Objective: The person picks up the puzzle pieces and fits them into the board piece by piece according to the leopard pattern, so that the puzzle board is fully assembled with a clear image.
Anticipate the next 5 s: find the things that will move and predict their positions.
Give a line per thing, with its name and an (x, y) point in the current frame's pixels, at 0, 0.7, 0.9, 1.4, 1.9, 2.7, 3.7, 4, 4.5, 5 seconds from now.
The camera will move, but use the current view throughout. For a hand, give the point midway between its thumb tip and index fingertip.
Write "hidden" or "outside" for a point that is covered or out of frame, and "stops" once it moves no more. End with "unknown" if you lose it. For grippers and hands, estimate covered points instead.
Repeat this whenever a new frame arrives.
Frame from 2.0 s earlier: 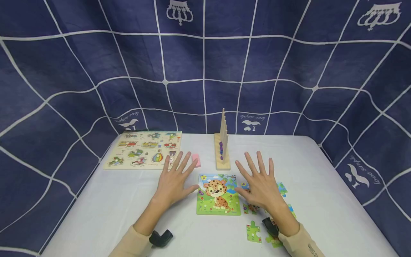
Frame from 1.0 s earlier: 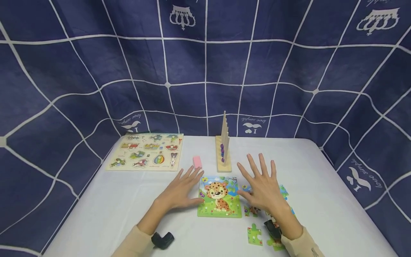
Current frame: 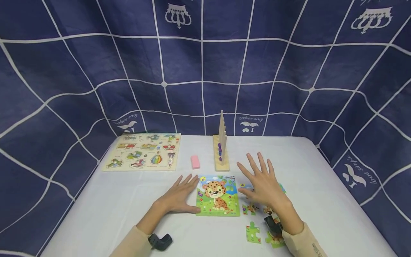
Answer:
jigsaw piece with sky and leopard ear: (247, 188) (247, 188) (247, 188) (248, 190) (248, 191) (244, 189) (212, 188) (207, 186) stops
right hand: (237, 179) (244, 188) (244, 191) (245, 194) (246, 193) (243, 192) (213, 189) (207, 187) stops

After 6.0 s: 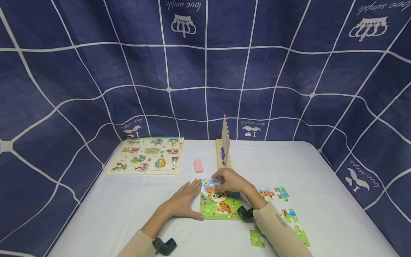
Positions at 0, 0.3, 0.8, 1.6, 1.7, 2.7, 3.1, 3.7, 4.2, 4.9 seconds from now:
right hand: (211, 187) (217, 188) (228, 190) (255, 196) (258, 196) (268, 199) stops

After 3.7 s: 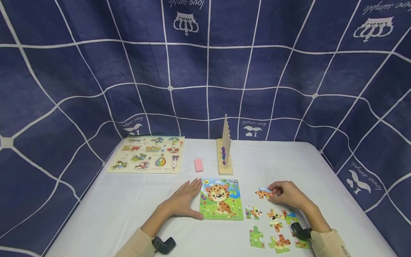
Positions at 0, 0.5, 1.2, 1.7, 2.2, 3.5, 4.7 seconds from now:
jigsaw piece with leopard forehead: (265, 193) (264, 193) (263, 193) (256, 191) (246, 189) (220, 186) (219, 186)
right hand: (268, 198) (267, 199) (266, 198) (259, 196) (248, 193) (221, 190) (221, 191)

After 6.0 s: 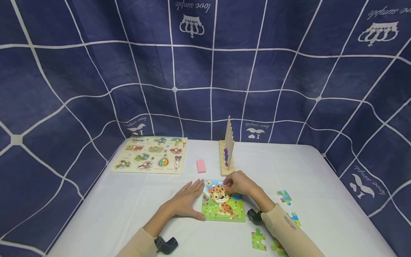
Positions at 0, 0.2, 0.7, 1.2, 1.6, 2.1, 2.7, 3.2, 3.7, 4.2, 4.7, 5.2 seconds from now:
right hand: (223, 192) (223, 192) (223, 193) (223, 194) (228, 196) (245, 200) (271, 200) (283, 202) (286, 204) (286, 203) (284, 202) (277, 198)

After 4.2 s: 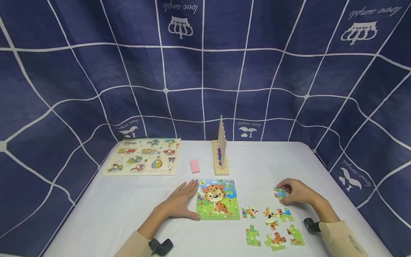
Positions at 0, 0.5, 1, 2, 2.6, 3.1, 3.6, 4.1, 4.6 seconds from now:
blue and green corner jigsaw piece: (281, 193) (279, 192) (272, 189) (239, 185) (229, 186) stops
right hand: (278, 199) (277, 198) (270, 194) (236, 189) (225, 191) stops

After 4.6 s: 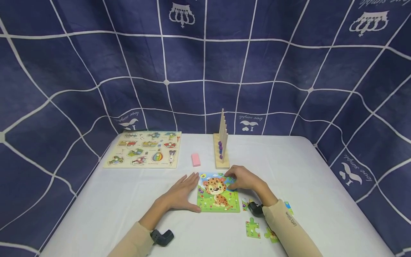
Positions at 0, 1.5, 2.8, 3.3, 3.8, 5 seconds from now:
jigsaw piece with flowers and leopard cheek: (247, 206) (247, 206) (250, 204) (250, 204) (249, 203) (223, 197)
right hand: (224, 186) (240, 193) (251, 210) (251, 210) (251, 208) (228, 200)

